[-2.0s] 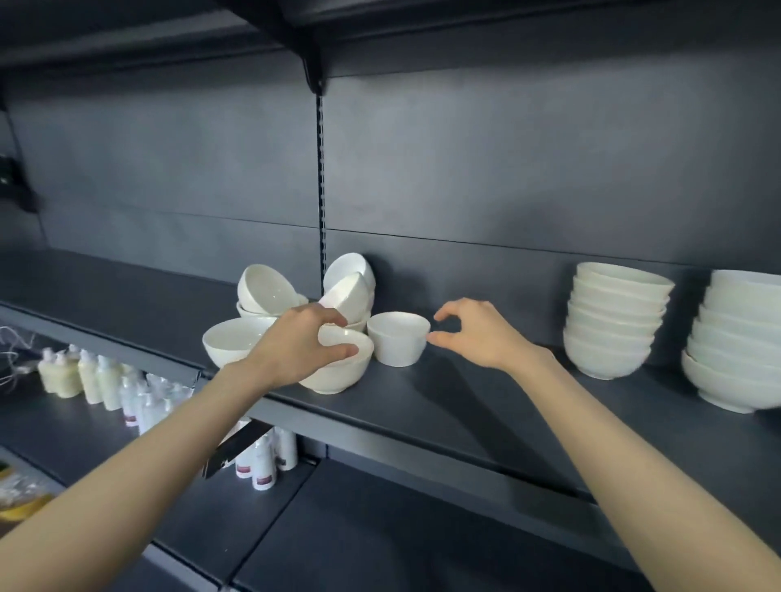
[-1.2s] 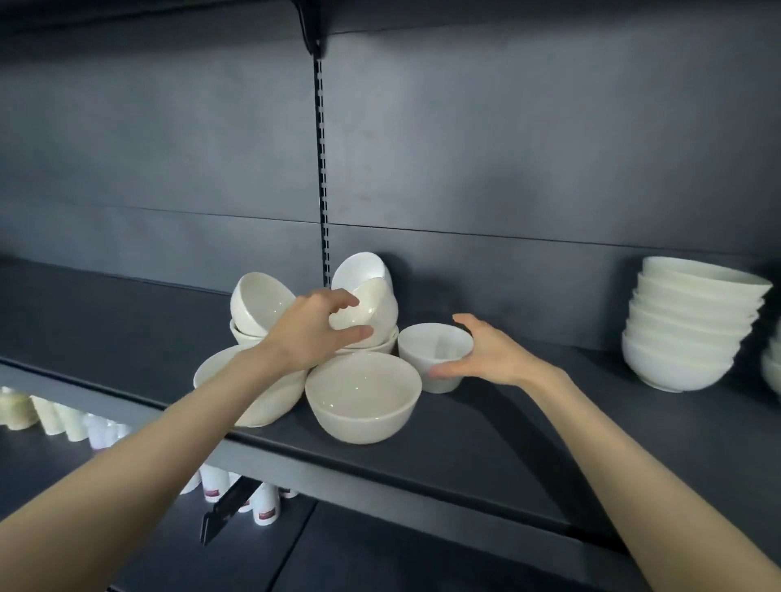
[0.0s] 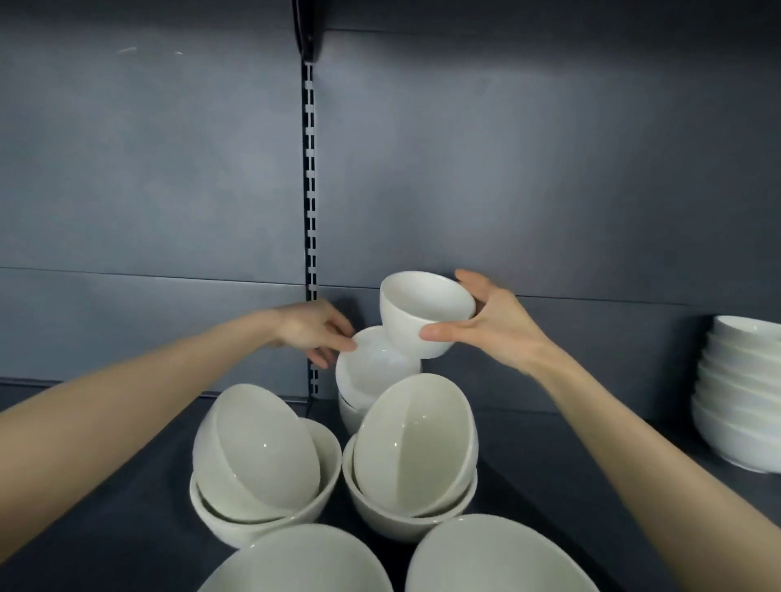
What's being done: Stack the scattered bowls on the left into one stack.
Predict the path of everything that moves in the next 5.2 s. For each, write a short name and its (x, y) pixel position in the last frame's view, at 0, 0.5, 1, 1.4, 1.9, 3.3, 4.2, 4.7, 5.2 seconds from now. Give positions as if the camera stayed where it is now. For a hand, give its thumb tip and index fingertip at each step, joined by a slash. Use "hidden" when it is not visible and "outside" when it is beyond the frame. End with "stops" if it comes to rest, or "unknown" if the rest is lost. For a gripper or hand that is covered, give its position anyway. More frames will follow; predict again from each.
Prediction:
small white bowl: (425, 314) (397, 320) (383, 342) (375, 347) (362, 350) stops
small white bowl: (376, 360) (377, 375) (364, 383) (365, 387) (360, 388) (352, 384) stops
cream ceramic bowl: (299, 565) (299, 565) (299, 565) (299, 565) (299, 565) (299, 565) (299, 565) outside outside
cream ceramic bowl: (498, 560) (498, 560) (498, 560) (498, 560) (498, 560) (498, 560) (498, 560) outside (574, 537)
left hand: (354, 344)/(354, 345) (353, 346)/(351, 357) (338, 377)/(358, 357) (351, 396)/(371, 356) (339, 391)/(356, 357) (315, 348)/(312, 353) outside/(353, 546) outside outside
right hand: (417, 334)/(449, 271) (406, 342)/(418, 308) (386, 358)/(404, 334) (380, 366)/(397, 347) (365, 367)/(376, 341) (393, 343)/(402, 331) (523, 531)/(503, 448) outside/(508, 519) outside/(655, 467)

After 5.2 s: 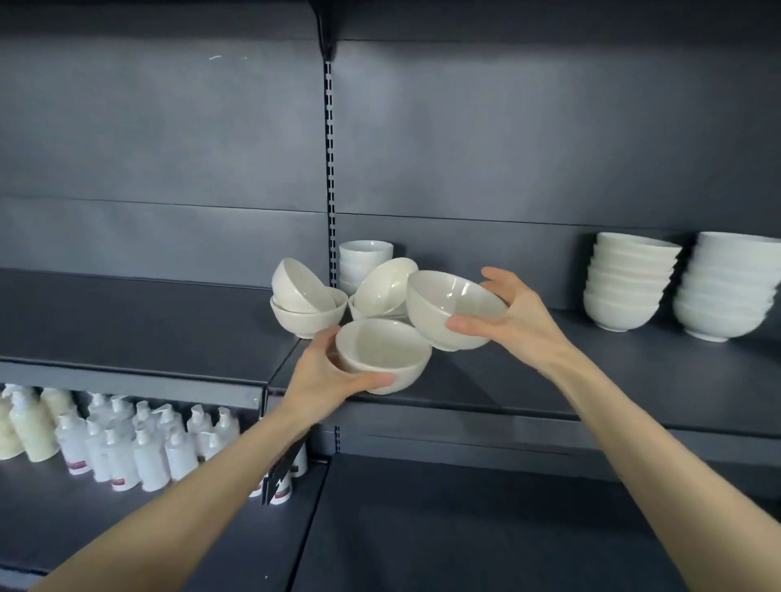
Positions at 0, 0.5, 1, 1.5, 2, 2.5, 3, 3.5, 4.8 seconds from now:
cream ceramic bowl: (383, 354) (425, 369) (425, 371) (407, 333) (384, 275) (393, 287) (413, 291) (448, 295) (445, 298)
cream ceramic bowl: (454, 310) (434, 327) (427, 332) (411, 292) (384, 240) (396, 254) (416, 257) (451, 264) (447, 270)
cream ceramic bowl: (384, 287) (384, 287) (384, 287) (384, 287) (384, 287) (384, 287) (384, 287) (384, 287) (447, 312)
cream ceramic bowl: (366, 314) (366, 314) (366, 314) (366, 314) (366, 314) (366, 314) (366, 314) (366, 314) (448, 324)
left hand: (392, 381)/(359, 330) (432, 376)/(404, 327) (429, 386)/(405, 331) (404, 348)/(382, 299) (386, 283)/(361, 249) (407, 288)/(378, 261) (426, 291)/(404, 261) (452, 302)/(441, 271) (447, 296)/(432, 271)
right hand: (446, 321)/(480, 265) (428, 337)/(455, 279) (419, 353)/(451, 290) (416, 320)/(427, 284) (390, 251)/(401, 237) (406, 265)/(409, 248) (426, 269)/(429, 254) (460, 276)/(466, 267) (462, 282)/(467, 270)

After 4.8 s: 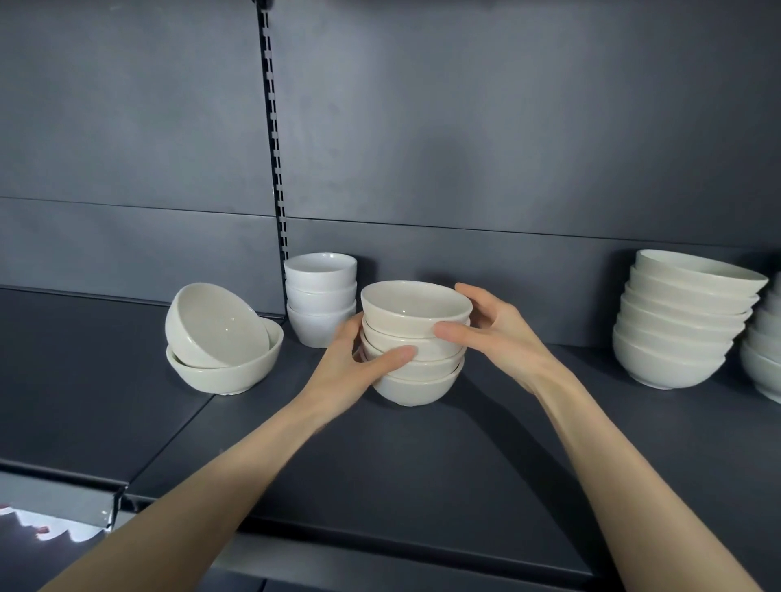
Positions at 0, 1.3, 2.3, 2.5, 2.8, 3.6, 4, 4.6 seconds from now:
cream ceramic bowl: (216, 326) (216, 326) (205, 324) (207, 331) (232, 332) (228, 311) (304, 232) (427, 249)
cream ceramic bowl: (226, 373) (226, 373) (231, 373) (233, 372) (239, 370) (230, 354) (304, 280) (427, 291)
left hand: (411, 349)/(392, 311) (335, 320)/(323, 296) (171, 390)/(196, 318) (174, 385)/(206, 329) (195, 375)/(195, 329) (160, 369)/(207, 312) (249, 285)/(272, 237) (413, 296)/(394, 253)
right hand: (433, 331)/(444, 309) (402, 285)/(413, 247) (175, 354)/(195, 340) (191, 347)/(184, 343) (227, 351)/(222, 345) (191, 330)/(224, 296) (262, 232)/(308, 219) (428, 255)/(450, 250)

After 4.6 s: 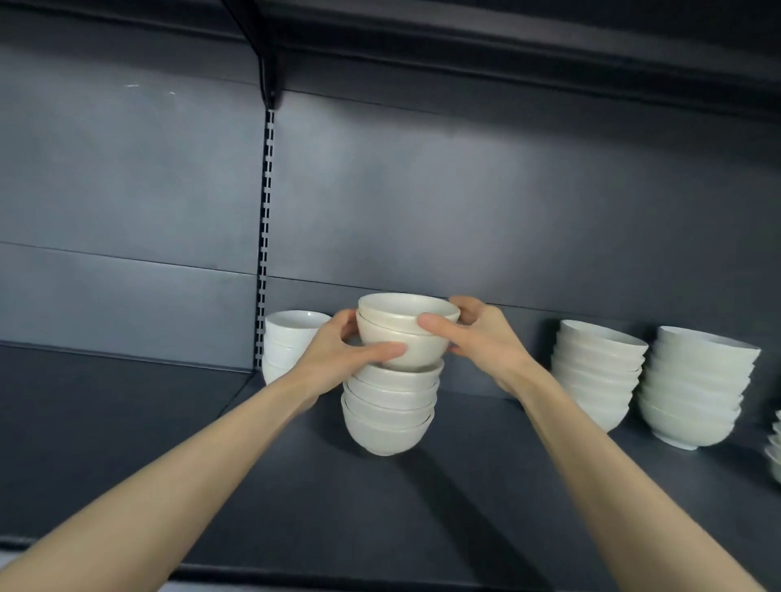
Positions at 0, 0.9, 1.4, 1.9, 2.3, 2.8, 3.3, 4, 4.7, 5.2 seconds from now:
cream ceramic bowl: (390, 397) (390, 397) (390, 397) (390, 397) (390, 397) (390, 397) (390, 397) (389, 400) (378, 396) (168, 384)
cream ceramic bowl: (393, 377) (393, 377) (393, 377) (393, 377) (393, 377) (393, 377) (393, 377) (392, 380) (382, 375) (165, 355)
cream ceramic bowl: (388, 415) (388, 415) (388, 415) (388, 415) (388, 415) (388, 415) (388, 415) (387, 418) (376, 415) (167, 410)
cream ceramic bowl: (387, 437) (387, 437) (387, 437) (387, 437) (387, 437) (387, 437) (387, 437) (390, 438) (379, 438) (165, 444)
cream ceramic bowl: (408, 312) (404, 335) (402, 333) (401, 333) (402, 334) (402, 333) (402, 333) (400, 333) (391, 325) (148, 290)
cream ceramic bowl: (406, 348) (399, 363) (397, 363) (397, 363) (398, 363) (397, 364) (397, 362) (395, 362) (384, 352) (167, 324)
left hand: (405, 351)/(381, 315) (401, 367)/(377, 335) (397, 366)/(378, 337) (390, 368)/(382, 342) (395, 374)/(381, 335) (385, 392)/(378, 353) (390, 407)/(369, 350) (398, 445)/(388, 374) (383, 441)/(375, 375) (169, 450)/(164, 360)
right hand: (416, 318)/(429, 314) (415, 337)/(432, 323) (413, 337)/(424, 314) (413, 339)/(423, 319) (413, 340)/(426, 315) (408, 355)/(433, 319) (412, 354)/(436, 317) (403, 370)/(419, 337) (392, 360)/(410, 326) (170, 339)/(218, 288)

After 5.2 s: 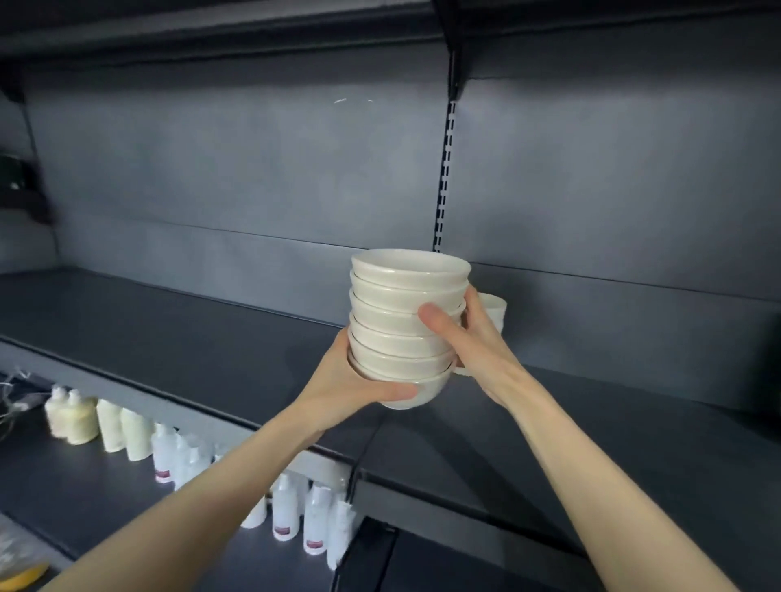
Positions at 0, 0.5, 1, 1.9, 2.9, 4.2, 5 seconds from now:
cream ceramic bowl: (402, 344) (73, 307) (1, 260) outside (37, 248) (50, 248) (50, 248)
cream ceramic bowl: (404, 321) (76, 284) (1, 241) outside (38, 239) (50, 240) (50, 239)
cream ceramic bowl: (400, 365) (72, 329) (2, 276) outside (34, 256) (47, 256) (48, 256)
cream ceramic bowl: (404, 391) (77, 354) (7, 296) outside (32, 266) (45, 265) (46, 265)
cream ceramic bowl: (410, 269) (81, 231) (2, 202) (4, 207) (43, 217) (55, 218) (54, 218)
cream ceramic bowl: (406, 297) (80, 260) (2, 223) (1, 221) (41, 230) (53, 231) (52, 230)
left hand: (419, 395)/(401, 325) (87, 358)/(86, 294) outside/(8, 252) outside/(21, 243) (36, 270)/(42, 244) (39, 265)/(74, 248) (33, 255)/(70, 247)
right hand: (421, 307)/(435, 268) (75, 267)/(144, 232) (21, 229)/(62, 210) outside/(41, 213) (39, 236)/(77, 226) (38, 230)/(84, 225) (38, 234)/(85, 232)

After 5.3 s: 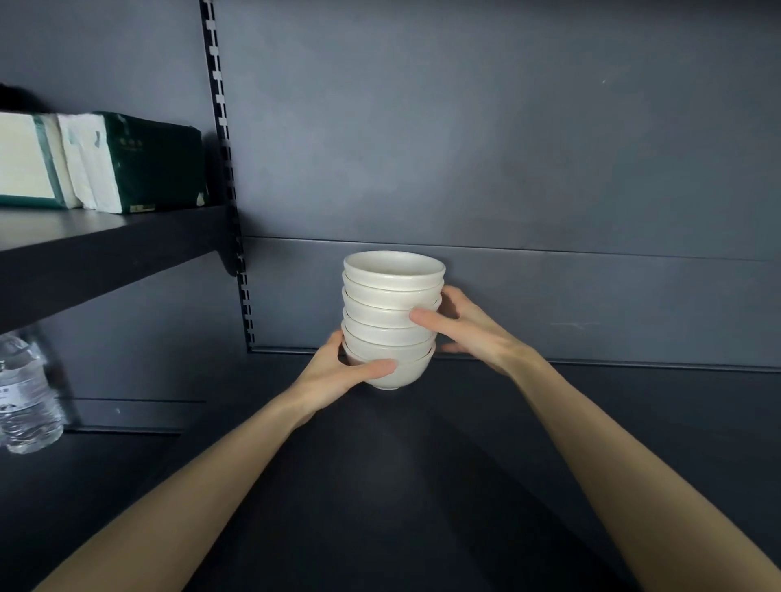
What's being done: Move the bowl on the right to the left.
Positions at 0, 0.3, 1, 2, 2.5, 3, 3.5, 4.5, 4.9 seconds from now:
left hand: (397, 365)/(368, 326) (374, 382)/(359, 370) outside outside outside outside outside outside outside
right hand: (408, 310)/(425, 283) (481, 345)/(486, 323) outside outside outside outside outside outside outside

